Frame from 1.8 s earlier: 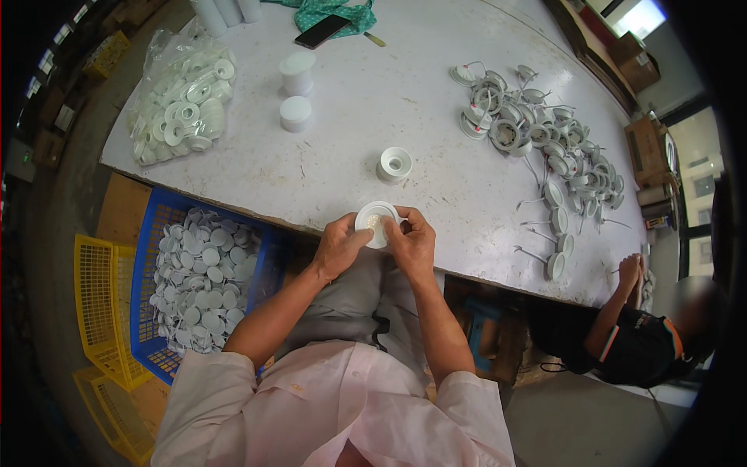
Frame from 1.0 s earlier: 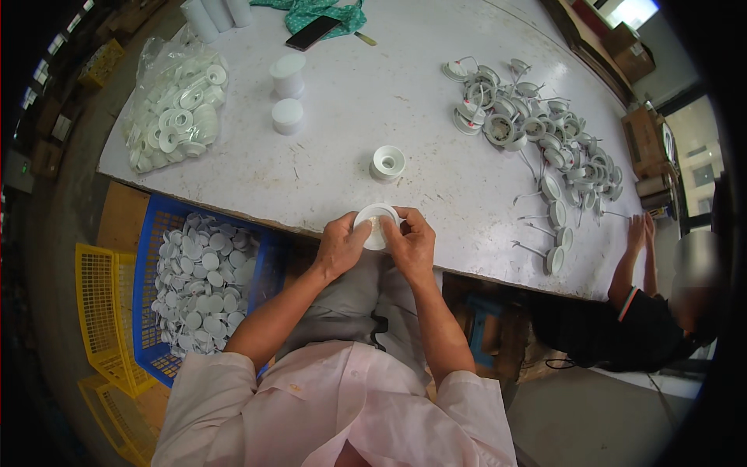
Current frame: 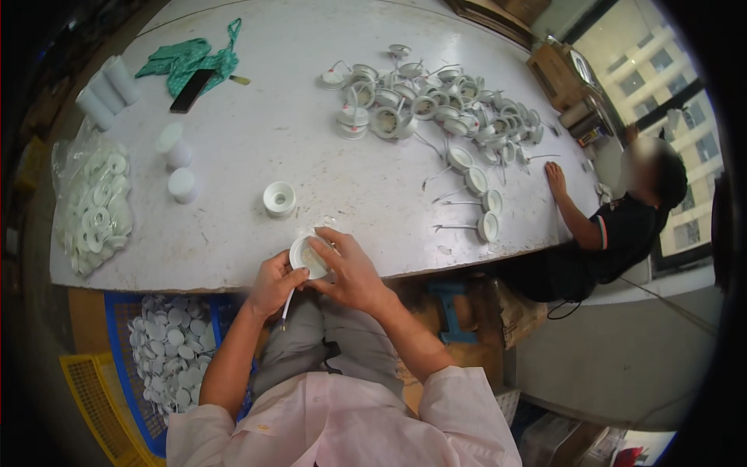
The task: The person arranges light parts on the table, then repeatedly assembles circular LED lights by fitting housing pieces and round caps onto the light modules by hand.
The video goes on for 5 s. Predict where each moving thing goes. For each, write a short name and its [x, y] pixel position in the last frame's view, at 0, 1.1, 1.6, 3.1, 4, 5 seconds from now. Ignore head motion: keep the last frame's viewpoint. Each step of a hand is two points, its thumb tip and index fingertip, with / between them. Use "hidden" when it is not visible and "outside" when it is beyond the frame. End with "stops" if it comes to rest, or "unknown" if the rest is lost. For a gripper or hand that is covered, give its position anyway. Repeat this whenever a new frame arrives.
white round LED light with wire: [310, 256] [443, 170] stops
white round LED light with wire: [405, 127] [405, 127] [412, 127] [338, 246] [263, 253] [270, 245]
white plastic reflector ring: [278, 197] [278, 197] [278, 197] [278, 197] [279, 195] [300, 206]
left hand: [306, 270]/[310, 255] [322, 259]/[326, 249] [321, 263]/[329, 253] [336, 266]/[334, 246] [260, 272]/[269, 264] [274, 262]/[278, 253]
right hand: [314, 284]/[312, 240] [435, 174]/[451, 159] [411, 131]/[422, 127] [351, 248]/[350, 227] [277, 215]/[289, 179] [303, 220]/[313, 189]

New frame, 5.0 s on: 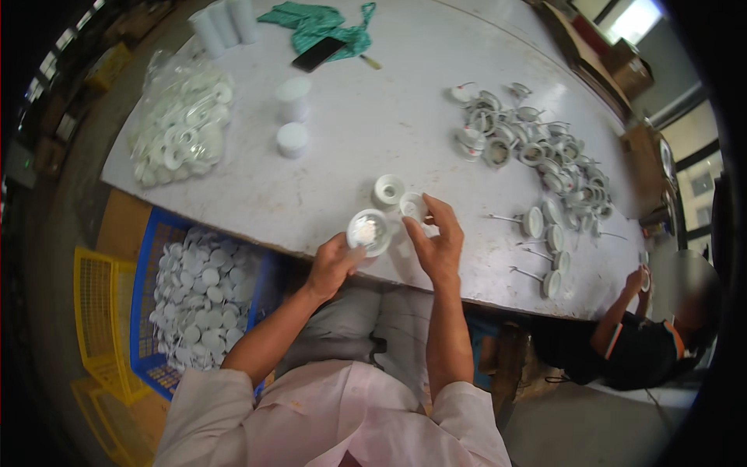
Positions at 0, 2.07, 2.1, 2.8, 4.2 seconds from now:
white round LED light with wire: [369, 232] [392, 249] [392, 248] [510, 238] [514, 233]
white round LED light with wire: [497, 152] [497, 152] [497, 152] [497, 152] [471, 232]
white plastic reflector ring: [413, 208] [393, 248] [393, 247] [512, 238] hidden
left hand: [362, 249]/[367, 242] [387, 260]/[390, 254] [387, 260]/[389, 254] [409, 259]/[410, 250] [443, 270]/[439, 220]
right hand: [407, 221]/[427, 195] [405, 250]/[414, 234] [405, 251]/[417, 232] [500, 246]/[517, 235] [486, 231]/[480, 218]

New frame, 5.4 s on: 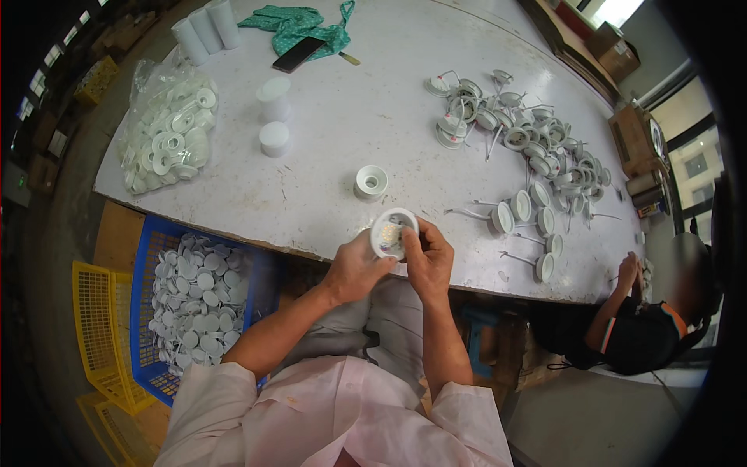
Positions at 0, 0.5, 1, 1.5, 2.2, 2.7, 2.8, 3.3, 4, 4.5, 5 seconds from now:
white round LED light with wire: [394, 233] [340, 232] [345, 227] [353, 234] [362, 243] [363, 241] [366, 242] [425, 227] [508, 179] stops
white plastic reflector ring: [371, 180] [372, 180] [385, 182] [352, 233] [361, 242] [363, 241] [366, 241] [426, 227] [510, 177] hidden hidden
left hand: [391, 257]/[390, 234] [337, 253]/[342, 239] [340, 244]/[346, 233] [344, 243]/[351, 240] [349, 251]/[350, 242] [353, 252]/[355, 245] [354, 251]/[357, 246] [413, 238]/[412, 231] [395, 250]/[400, 240] [385, 253]/[393, 246] [386, 251]/[393, 245]
right hand: [405, 233]/[407, 221] [367, 196]/[388, 167] [382, 196]/[399, 170] [352, 260]/[362, 212] [370, 236]/[372, 228] [373, 241]/[380, 225] [377, 248]/[391, 218] [412, 250]/[431, 211] [501, 185]/[517, 169] [486, 139]/[493, 146] [485, 139]/[490, 144]

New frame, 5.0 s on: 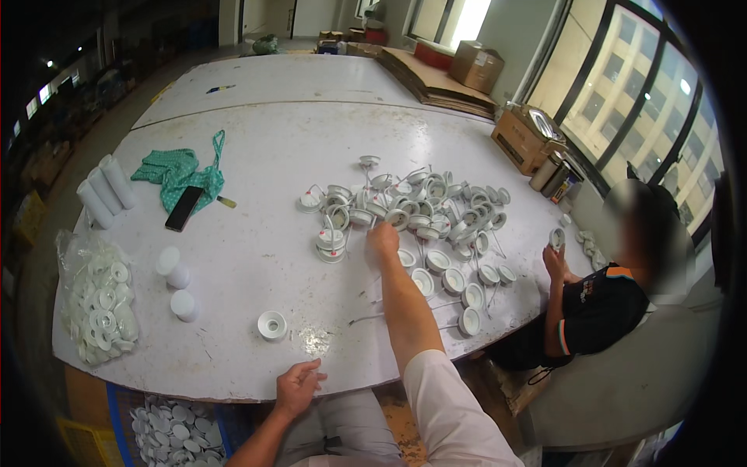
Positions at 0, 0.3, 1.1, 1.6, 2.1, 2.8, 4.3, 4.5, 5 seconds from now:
white round LED light with wire: [397, 218] [382, 214] [273, 349] [278, 356] [254, 372] [253, 374] [270, 380] [272, 381] [295, 377]
white plastic reflector ring: [272, 325] [272, 325] [272, 325] [272, 325] [272, 325] [274, 321] [279, 374] [279, 374] [300, 373]
left hand: [313, 374]/[317, 367] [317, 377]/[321, 369] [278, 360]/[296, 347] [294, 365]/[295, 355] [269, 378]/[270, 369] [263, 379]/[270, 374] [275, 385]/[275, 375] [276, 385]/[277, 378] [299, 385]/[301, 374]
right hand: [369, 233]/[375, 234] [375, 230]/[376, 229] [309, 361]/[310, 361] [311, 349]/[313, 340] [285, 351]/[288, 337] [280, 328]/[283, 306] [284, 367]/[280, 357] [284, 368]/[281, 357] [306, 393]/[298, 359]

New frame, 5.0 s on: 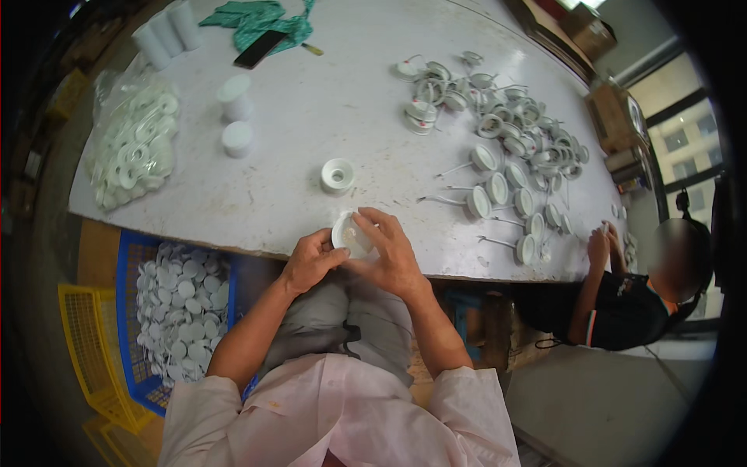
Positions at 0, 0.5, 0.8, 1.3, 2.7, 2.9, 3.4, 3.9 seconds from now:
white round LED light with wire: [355, 235] [479, 240] [508, 225] hidden [508, 217] stops
white round LED light with wire: [421, 111] [421, 111] [421, 111] [421, 111] [387, 218] [389, 219] [386, 223] [339, 216]
white plastic reflector ring: [355, 235] [481, 239] [509, 225] hidden hidden hidden hidden hidden
left hand: [346, 249]/[350, 238] [434, 262]/[429, 250] [413, 258]/[415, 250] [402, 266]/[406, 258] [397, 251]/[390, 219] [390, 254]/[389, 224] [383, 252]/[380, 232] [336, 240]/[338, 232]
right hand: [351, 260]/[359, 217] [465, 257]/[488, 227] [499, 239]/[516, 212] [500, 195]/[513, 180] [392, 228]/[376, 213] [388, 232]/[373, 220] [390, 221]/[393, 216] [359, 205]/[366, 197]

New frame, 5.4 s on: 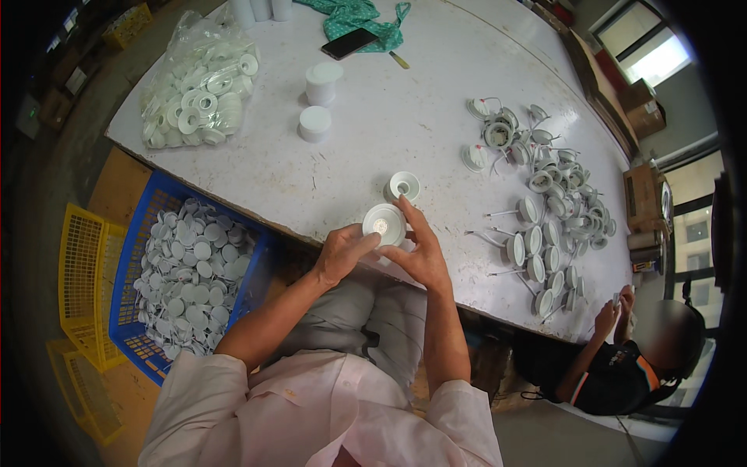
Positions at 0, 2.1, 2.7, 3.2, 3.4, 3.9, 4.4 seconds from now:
white round LED light with wire: [384, 225] [506, 210] [517, 192] stops
white round LED light with wire: [474, 156] [474, 156] [474, 156] [476, 153] [442, 180] [445, 232] [448, 231]
white plastic reflector ring: [384, 224] [495, 210] hidden hidden hidden hidden hidden
left hand: [377, 235]/[380, 236] [427, 235]/[425, 225] [412, 247]/[417, 239] [435, 189]/[444, 206] [428, 161]/[455, 194] [423, 204]/[442, 245] [436, 244]/[436, 245]
right hand: [381, 245]/[396, 204] [483, 224]/[500, 194] [497, 187]/[515, 171] [483, 181]/[476, 174] [448, 232]/[444, 220] [431, 287]/[430, 276] [396, 285]/[381, 278]

